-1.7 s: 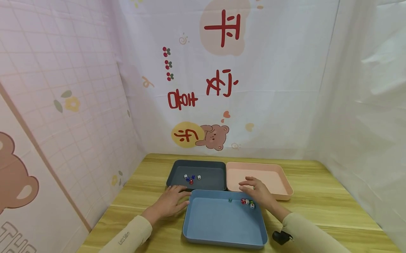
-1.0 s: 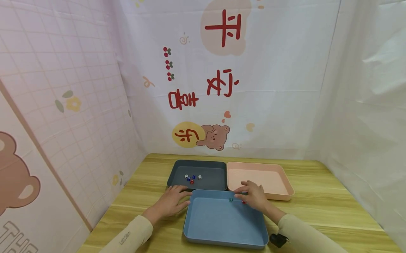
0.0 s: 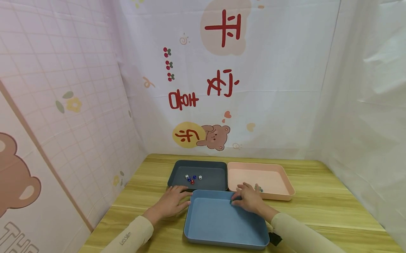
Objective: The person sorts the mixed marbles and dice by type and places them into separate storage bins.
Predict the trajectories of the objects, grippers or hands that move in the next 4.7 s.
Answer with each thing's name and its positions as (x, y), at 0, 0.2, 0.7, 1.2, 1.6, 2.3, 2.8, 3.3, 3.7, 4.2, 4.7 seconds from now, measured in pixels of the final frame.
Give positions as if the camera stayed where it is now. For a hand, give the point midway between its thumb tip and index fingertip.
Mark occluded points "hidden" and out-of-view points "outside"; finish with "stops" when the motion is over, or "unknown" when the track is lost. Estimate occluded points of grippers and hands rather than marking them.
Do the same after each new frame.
green glass marble: (232, 201) (231, 201) (231, 199) (239, 187) (253, 175) (263, 176) (264, 174) hidden hidden hidden hidden
right hand: (233, 205) (232, 205) (233, 202) (240, 189) (254, 177) (265, 177) (266, 176) (261, 179) (255, 184) (254, 196) (253, 201)

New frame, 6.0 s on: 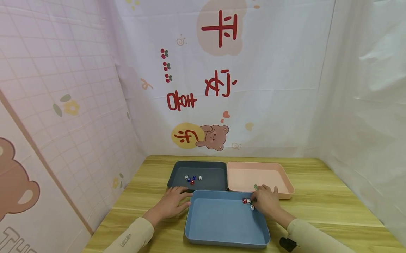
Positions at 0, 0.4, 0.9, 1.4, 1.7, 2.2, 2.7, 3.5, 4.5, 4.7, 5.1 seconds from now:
green glass marble: (252, 200) (251, 199) (253, 183) (262, 176) hidden hidden hidden hidden hidden hidden hidden
right hand: (254, 204) (252, 202) (254, 186) (262, 178) (262, 176) (264, 176) (262, 183) (261, 194) (259, 198) stops

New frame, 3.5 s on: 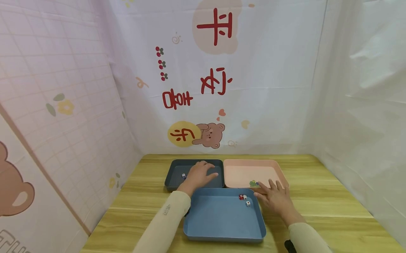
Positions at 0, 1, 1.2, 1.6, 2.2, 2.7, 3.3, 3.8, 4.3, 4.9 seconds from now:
left hand: (217, 172) (239, 191) (239, 193) (239, 195) (242, 199) (242, 200) (243, 201) (244, 201) (240, 195) (204, 171)

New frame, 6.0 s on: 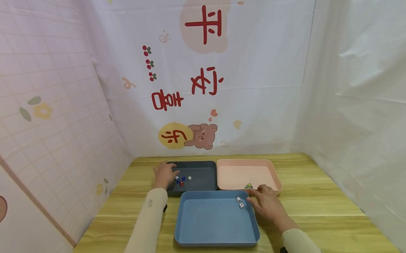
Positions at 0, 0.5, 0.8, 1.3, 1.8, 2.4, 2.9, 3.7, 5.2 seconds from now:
white die: (241, 205) (241, 205) (241, 205) (241, 205) (241, 205) (242, 205) (242, 204) (235, 194) (177, 171)
left hand: (177, 170) (199, 166) (215, 172) (233, 187) (241, 201) (242, 206) (243, 208) (236, 197) (176, 174)

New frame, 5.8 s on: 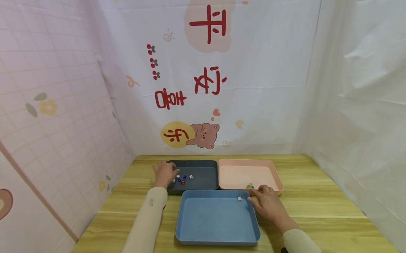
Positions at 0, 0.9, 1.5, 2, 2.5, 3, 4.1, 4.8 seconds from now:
white die: (239, 199) (239, 199) (239, 199) (239, 199) (241, 201) (240, 200) (212, 176) (187, 174)
left hand: (177, 170) (209, 170) (236, 191) (241, 202) (242, 203) (241, 203) (213, 179) (186, 176)

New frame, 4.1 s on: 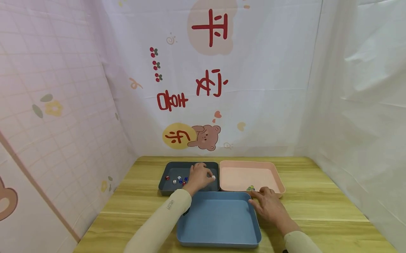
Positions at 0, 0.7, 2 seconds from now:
white die: (213, 177) (188, 175) (187, 182)
left hand: (214, 180) (188, 178) (187, 171)

